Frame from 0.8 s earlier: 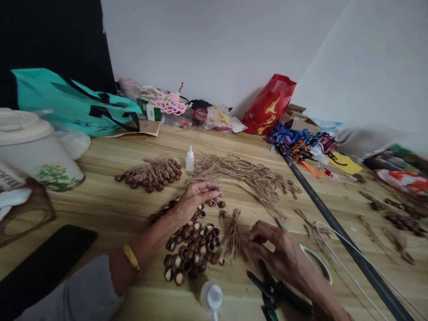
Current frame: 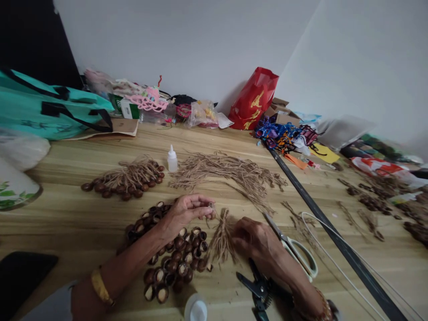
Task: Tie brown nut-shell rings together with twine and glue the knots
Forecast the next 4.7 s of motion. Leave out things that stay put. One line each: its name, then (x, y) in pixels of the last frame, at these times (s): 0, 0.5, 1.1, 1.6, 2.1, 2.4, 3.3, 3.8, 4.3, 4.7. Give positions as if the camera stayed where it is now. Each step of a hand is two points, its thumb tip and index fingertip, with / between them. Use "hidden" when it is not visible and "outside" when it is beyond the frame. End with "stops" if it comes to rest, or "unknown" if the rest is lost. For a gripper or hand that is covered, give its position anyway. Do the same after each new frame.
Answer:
brown nut-shell half with pale inside: (212, 208) (225, 226) (221, 221) (222, 222) (227, 232) (226, 232) (217, 219) (217, 221) (219, 225) (219, 224)
short jute twine strand: hidden (231, 233) (227, 229) (234, 229) (233, 235) (235, 230) (224, 227) (224, 225) (224, 229) (223, 229)
left hand: (213, 211)/(215, 204) (229, 232)/(231, 227) (225, 225)/(223, 218) (226, 229)/(226, 223) (228, 239)/(233, 233) (228, 239)/(232, 233) (219, 225)/(222, 217) (218, 226)/(222, 219) (219, 229)/(225, 223) (219, 229)/(225, 222)
right hand: (238, 239)/(237, 240) (239, 232)/(239, 237) (232, 235)/(229, 235) (247, 245)/(243, 243) (241, 237)/(238, 242) (239, 229)/(234, 230) (229, 230)/(229, 231) (229, 228)/(227, 229) (229, 229)/(223, 232) (229, 230)/(222, 231)

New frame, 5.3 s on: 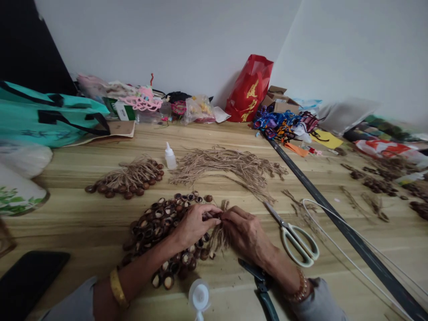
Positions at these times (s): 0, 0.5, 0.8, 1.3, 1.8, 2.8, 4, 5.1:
brown nut-shell half with pale inside: hidden hidden (205, 257) (207, 257) (222, 262) stops
right hand: (226, 222)/(220, 226) (224, 237)/(220, 241) (208, 264)/(203, 259) (211, 263)/(206, 258) (213, 253)/(212, 253) (210, 264)/(208, 269) (199, 271)/(187, 269) (215, 247)/(212, 233)

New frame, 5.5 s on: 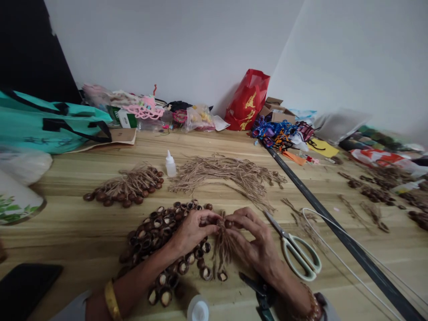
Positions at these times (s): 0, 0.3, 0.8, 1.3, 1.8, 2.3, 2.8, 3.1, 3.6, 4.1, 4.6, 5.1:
left hand: (220, 230)/(224, 222) (219, 231)/(223, 223) (221, 236)/(225, 224) (223, 234)/(228, 223) (224, 231)/(222, 223) (224, 228)/(223, 224) (222, 224)/(222, 223) (222, 224)/(222, 222) (222, 224)/(224, 221) (225, 230)/(225, 221) (221, 221)/(220, 213) (222, 226)/(218, 214)
right hand: (229, 232)/(224, 223) (226, 231)/(219, 220) (224, 233)/(217, 221) (225, 232)/(217, 221) (225, 233)/(219, 227) (225, 234)/(218, 229) (225, 234)/(218, 226) (226, 233)/(220, 226) (226, 231)/(221, 226) (223, 230)/(219, 228) (229, 225)/(228, 227) (238, 219)/(237, 235)

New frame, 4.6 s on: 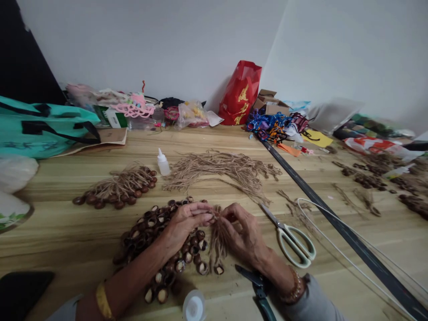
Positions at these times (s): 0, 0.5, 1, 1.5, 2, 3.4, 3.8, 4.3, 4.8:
left hand: (214, 217)/(214, 209) (216, 221)/(212, 210) (218, 224)/(216, 206) (217, 222)/(218, 207) (213, 216)/(208, 218) (210, 212)/(207, 217) (210, 211)/(210, 214) (217, 224)/(219, 216) (215, 219)/(219, 218)
right hand: (223, 220)/(222, 222) (231, 213)/(231, 229) (218, 227)/(210, 215) (219, 225)/(214, 219) (222, 222)/(221, 218) (221, 225)/(220, 220) (221, 225)/(220, 220) (219, 226)/(217, 221) (226, 216)/(227, 220)

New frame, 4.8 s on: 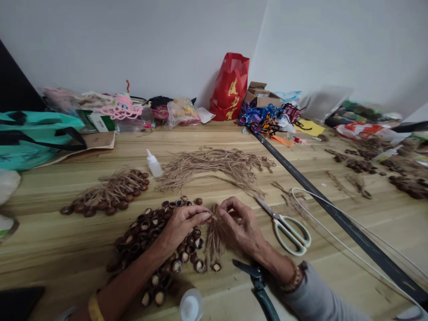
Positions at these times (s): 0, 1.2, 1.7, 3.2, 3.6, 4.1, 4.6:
short jute twine strand: (217, 219) (216, 225) stops
left hand: (209, 216)/(214, 215) (212, 224)/(214, 221) (212, 223)/(213, 222) (210, 215)/(212, 223) (212, 219)/(213, 221) (213, 223)/(214, 220) (213, 224)/(212, 227)
right hand: (219, 213)/(221, 217) (213, 227)/(208, 222) (212, 227)/(207, 222) (225, 206)/(230, 218) (213, 226)/(210, 216) (213, 225)/(209, 218) (214, 228)/(211, 222)

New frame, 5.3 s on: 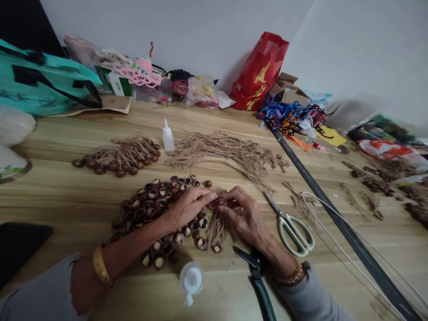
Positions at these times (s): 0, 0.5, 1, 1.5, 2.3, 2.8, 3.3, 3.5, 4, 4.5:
left hand: (216, 194)/(210, 210) (221, 204)/(221, 205) (221, 206)/(219, 211) (221, 204)/(220, 210) (221, 201)/(218, 210) (220, 204)/(223, 204) (221, 208)/(220, 208) (221, 211)/(220, 207) (220, 208)/(218, 209) (221, 207)/(217, 214)
right hand: (221, 208)/(219, 202) (221, 208)/(219, 202) (221, 211)/(218, 206) (219, 211)/(220, 205) (241, 190)/(231, 190) (240, 191)/(244, 210) (221, 212)/(217, 201) (220, 213)/(217, 204) (221, 211)/(219, 204) (222, 211)/(220, 210)

